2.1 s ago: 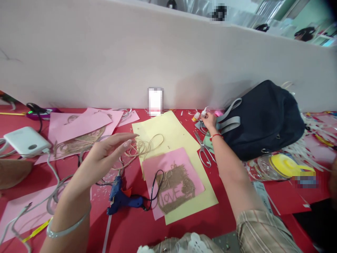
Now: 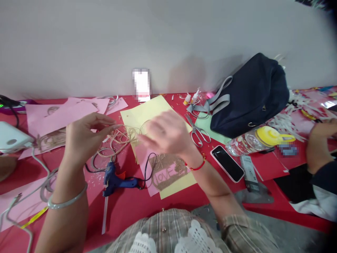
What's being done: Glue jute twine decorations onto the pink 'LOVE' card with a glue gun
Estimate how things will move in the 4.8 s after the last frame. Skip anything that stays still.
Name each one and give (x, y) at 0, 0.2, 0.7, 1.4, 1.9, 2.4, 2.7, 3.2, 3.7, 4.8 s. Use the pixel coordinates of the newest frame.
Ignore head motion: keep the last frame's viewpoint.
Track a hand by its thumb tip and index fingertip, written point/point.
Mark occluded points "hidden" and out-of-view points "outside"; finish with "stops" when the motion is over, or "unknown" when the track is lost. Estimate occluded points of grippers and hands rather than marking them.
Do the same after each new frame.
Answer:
long tangled jute twine: (124, 136) (124, 136) (124, 136) (129, 135) (123, 136) (121, 134) (86, 118) (91, 112) (122, 123) (115, 119)
left hand: (117, 126)/(112, 124) (114, 126)/(110, 123) (115, 128)/(115, 127) (123, 140)/(121, 137) (109, 142)/(112, 138) (112, 135)/(109, 137) (71, 116)/(65, 114) (92, 113)/(82, 114) (120, 121)/(115, 123) (106, 121)/(103, 124)
right hand: (138, 135)/(148, 134) (119, 159)/(125, 160) (123, 156)/(132, 161) (145, 138)/(148, 140) (177, 112)/(178, 117) (181, 118)/(181, 120) (185, 115)/(185, 117) (173, 117)/(173, 118) (138, 135)/(139, 132) (142, 137)/(135, 121)

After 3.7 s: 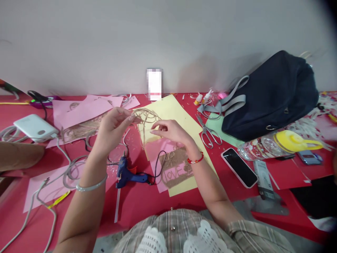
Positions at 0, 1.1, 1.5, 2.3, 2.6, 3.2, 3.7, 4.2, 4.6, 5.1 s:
long tangled jute twine: (141, 118) (137, 112) (121, 109) (99, 113) (99, 110) (77, 113) (70, 114) (64, 119) (71, 118) (81, 118)
silver scissors: (207, 132) (207, 132) (207, 132) (206, 132) (206, 130) (214, 117) (188, 117) (123, 116) (136, 114) (142, 113)
left hand: (136, 117)/(131, 118) (124, 116)/(121, 119) (106, 108)/(100, 109) (133, 119)/(132, 118) (133, 114)/(132, 115) (129, 109)/(132, 110) (132, 108)/(135, 110) (134, 103)/(134, 116) (140, 107)/(140, 120) (143, 111)/(139, 122)
right hand: (151, 132)/(151, 129) (154, 134)/(148, 118) (158, 118)/(160, 120) (208, 138)/(212, 139) (206, 137)/(211, 139) (205, 125)/(211, 124) unknown

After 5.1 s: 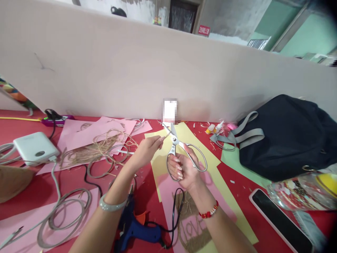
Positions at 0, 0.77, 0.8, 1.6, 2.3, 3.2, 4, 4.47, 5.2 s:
long tangled jute twine: (111, 144) (114, 142) (115, 142) (120, 140) (120, 145) (120, 148) (129, 143) (128, 144) (123, 148)
silver scissors: (176, 143) (177, 143) (178, 143) (180, 140) (182, 144) (182, 145) (190, 145) (190, 144) (200, 141)
left hand: (164, 138)/(158, 149) (161, 135)/(157, 147) (161, 135)/(157, 147) (163, 137)/(156, 149) (165, 138)/(155, 150) (165, 140)/(158, 152) (163, 140)/(161, 149) (164, 141)/(160, 151) (157, 134)/(156, 133)
right hand: (183, 141)/(179, 161) (179, 148)/(176, 163) (179, 148)/(176, 163) (184, 138)/(170, 156) (183, 138)/(182, 161) (190, 135)/(175, 155) (177, 146)/(176, 156) (190, 134)/(178, 156) (199, 132)/(189, 148)

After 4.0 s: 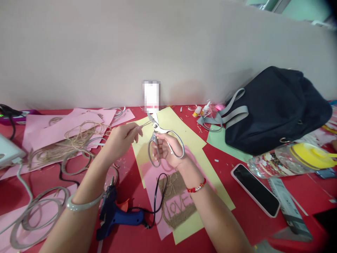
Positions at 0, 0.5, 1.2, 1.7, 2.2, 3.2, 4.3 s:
long tangled jute twine: (84, 136) (83, 138) (76, 143) stops
silver scissors: (158, 131) (157, 129) (172, 124) (159, 130) (156, 133) (151, 137) (155, 135)
left hand: (140, 128)/(139, 138) (141, 129)/(139, 140) (132, 122)/(135, 122) (126, 114)/(121, 108) (113, 107)/(111, 116) (133, 116)/(133, 119) (135, 117)/(129, 124)
right hand: (154, 133)/(154, 144) (168, 119)/(155, 144) (177, 115)/(169, 135) (169, 123)/(157, 150) unknown

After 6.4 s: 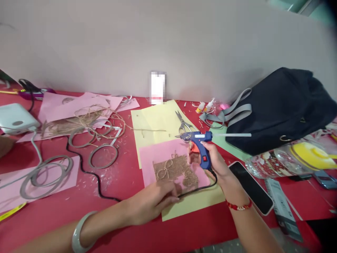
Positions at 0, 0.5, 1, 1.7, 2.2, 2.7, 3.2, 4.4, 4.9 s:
blue glue gun: (200, 143) (193, 150) (191, 152) (191, 152) (189, 150) (189, 149) (187, 148) stops
left hand: (182, 198)/(173, 203) (174, 196)/(170, 205) stops
right hand: (199, 140)/(193, 148) (190, 148)/(190, 159) (188, 152)/(189, 162) (188, 152)/(189, 161) (186, 150)/(189, 161) (185, 150)/(189, 161) (183, 148)/(188, 160) (186, 146)/(190, 157) (186, 147)/(191, 159)

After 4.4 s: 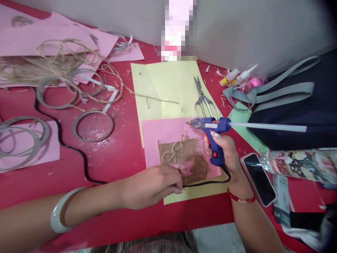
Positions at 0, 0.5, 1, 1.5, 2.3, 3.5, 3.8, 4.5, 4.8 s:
blue glue gun: (212, 132) (214, 133) (215, 134) (235, 134) (129, 150) (122, 144) stops
pink LOVE card with jute decoration: (180, 153) (180, 153) (180, 153) (180, 153) (180, 153) (189, 161) (186, 159) stops
left hand: (181, 189)/(180, 196) (182, 189)/(179, 197) (182, 189)/(179, 197) (183, 190)/(184, 196) (168, 148)/(161, 145) (181, 139)/(178, 136) (183, 142)/(179, 134) (182, 142)/(185, 131) (186, 145)/(186, 128)
right hand: (208, 131)/(208, 144) (209, 133)/(209, 147) (212, 135)/(212, 149) (231, 139)/(215, 143) (117, 162)/(131, 145) (187, 116)/(189, 119) (181, 117)/(184, 119) (181, 118)/(181, 120) (180, 119)/(179, 119)

